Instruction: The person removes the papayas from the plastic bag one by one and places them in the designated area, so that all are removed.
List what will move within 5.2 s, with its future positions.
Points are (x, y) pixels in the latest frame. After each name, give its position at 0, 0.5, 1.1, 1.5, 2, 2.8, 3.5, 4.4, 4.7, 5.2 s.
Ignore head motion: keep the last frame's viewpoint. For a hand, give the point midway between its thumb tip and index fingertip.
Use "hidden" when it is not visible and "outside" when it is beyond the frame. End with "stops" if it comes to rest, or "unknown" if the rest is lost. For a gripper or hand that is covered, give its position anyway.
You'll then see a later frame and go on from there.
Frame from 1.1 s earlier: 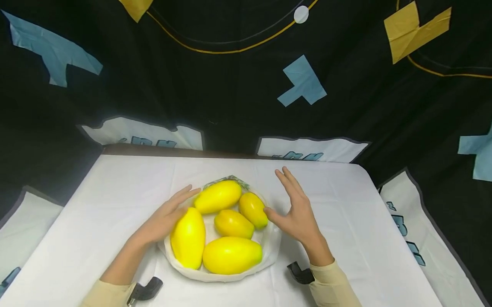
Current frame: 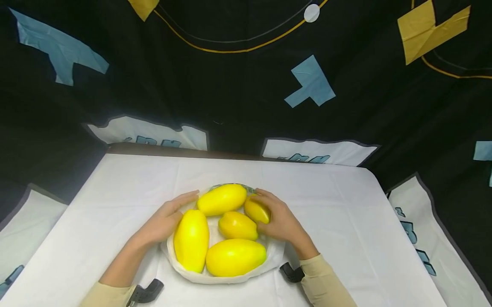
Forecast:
small yellow papaya: (258, 211) (259, 208) (277, 193) (284, 192) (291, 196) (293, 198) (300, 200) stops
right hand: (249, 210) (250, 209) (268, 195) (274, 193) (280, 195) (281, 195) (257, 197) (229, 221) stops

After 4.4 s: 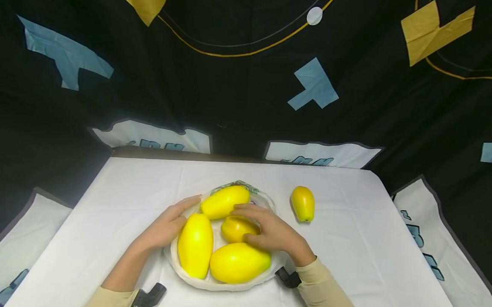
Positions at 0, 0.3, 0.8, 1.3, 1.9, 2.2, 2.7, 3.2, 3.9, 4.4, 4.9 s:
small yellow papaya: (241, 229) (241, 230) (241, 229) (244, 227) (255, 212) (261, 208) (276, 199) (293, 197) (316, 196) (329, 197) (332, 205)
right hand: (232, 224) (232, 226) (232, 227) (234, 226) (245, 211) (252, 206) (268, 197) (285, 192) (310, 190) (322, 190) (326, 197)

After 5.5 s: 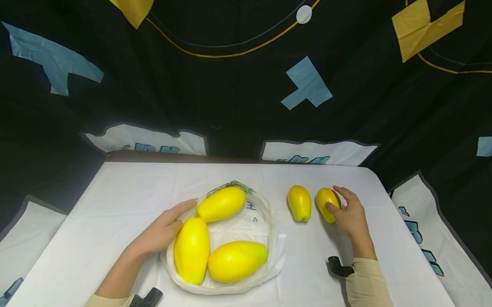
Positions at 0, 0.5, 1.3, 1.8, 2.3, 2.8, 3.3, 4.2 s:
right hand: (324, 194) (318, 183) (279, 197) (257, 212) (235, 230) (224, 252) (228, 264) (230, 261)

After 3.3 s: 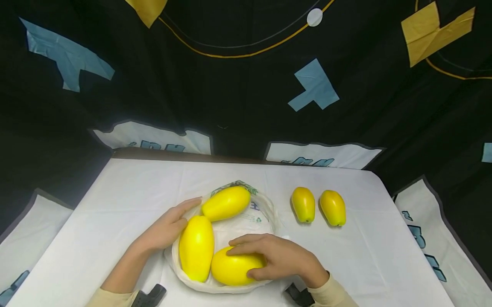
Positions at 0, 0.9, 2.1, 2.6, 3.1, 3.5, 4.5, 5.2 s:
large yellow papaya with green tip: (240, 265) (241, 260) (263, 222) (277, 214) (293, 207) (308, 202) (340, 197) (355, 197)
right hand: (232, 263) (235, 259) (258, 223) (272, 213) (288, 203) (304, 197) (338, 189) (354, 188)

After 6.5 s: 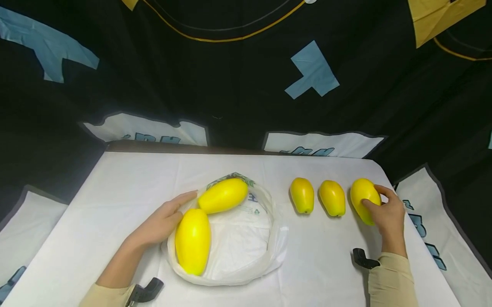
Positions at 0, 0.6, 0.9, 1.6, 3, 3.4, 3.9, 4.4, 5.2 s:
right hand: (362, 192) (362, 191) (364, 190) (366, 187) (292, 185) (271, 192) (243, 205) (221, 220) (191, 239)

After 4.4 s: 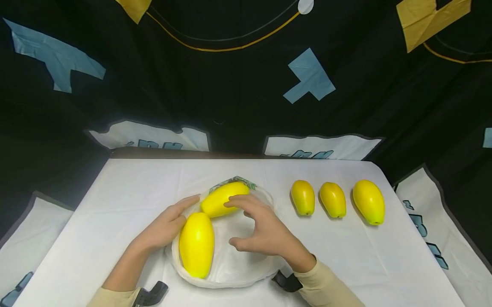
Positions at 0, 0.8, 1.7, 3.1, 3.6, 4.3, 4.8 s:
large yellow papaya: (197, 245) (197, 245) (197, 245) (213, 239) (228, 232) (247, 228) (263, 222)
right hand: (223, 221) (195, 241) (184, 242) (201, 234) (216, 227) (235, 225) (253, 218)

